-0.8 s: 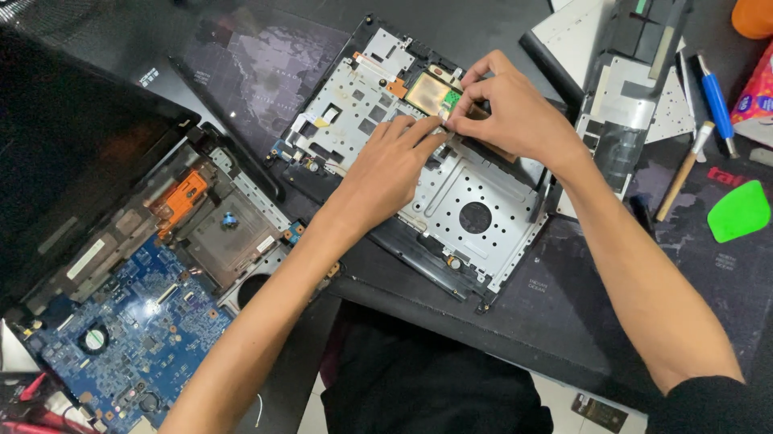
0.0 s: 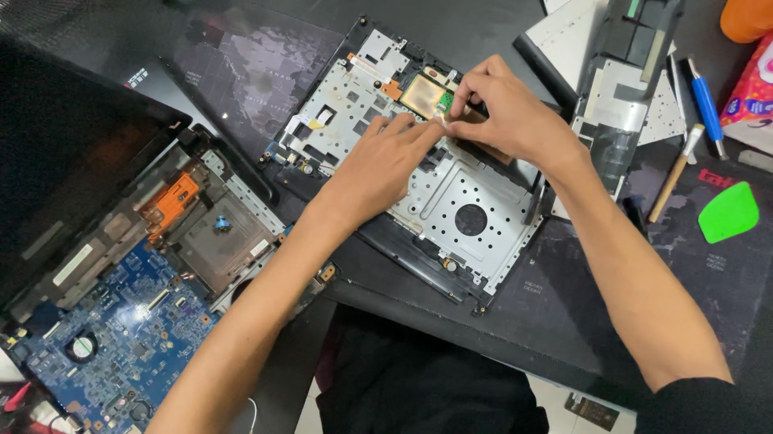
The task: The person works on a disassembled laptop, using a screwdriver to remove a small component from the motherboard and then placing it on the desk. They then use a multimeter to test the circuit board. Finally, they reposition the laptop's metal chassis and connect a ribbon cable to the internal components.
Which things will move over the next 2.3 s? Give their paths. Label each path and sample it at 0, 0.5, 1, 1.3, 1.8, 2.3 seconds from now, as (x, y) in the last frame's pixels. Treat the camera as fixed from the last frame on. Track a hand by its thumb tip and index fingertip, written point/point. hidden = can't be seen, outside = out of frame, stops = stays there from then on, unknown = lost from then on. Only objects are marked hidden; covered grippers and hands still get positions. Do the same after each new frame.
small white ribbon cable: (440, 117) (437, 117) (435, 115) (431, 123) (420, 113) (420, 105)
left hand: (398, 168)/(436, 127) (401, 161)/(442, 129) (411, 158)/(436, 137) (404, 168)/(434, 142) (392, 167)/(426, 134) (392, 163)/(424, 128)
right hand: (445, 132)/(459, 115) (443, 127)/(455, 110) outside/(768, 9) outside outside outside

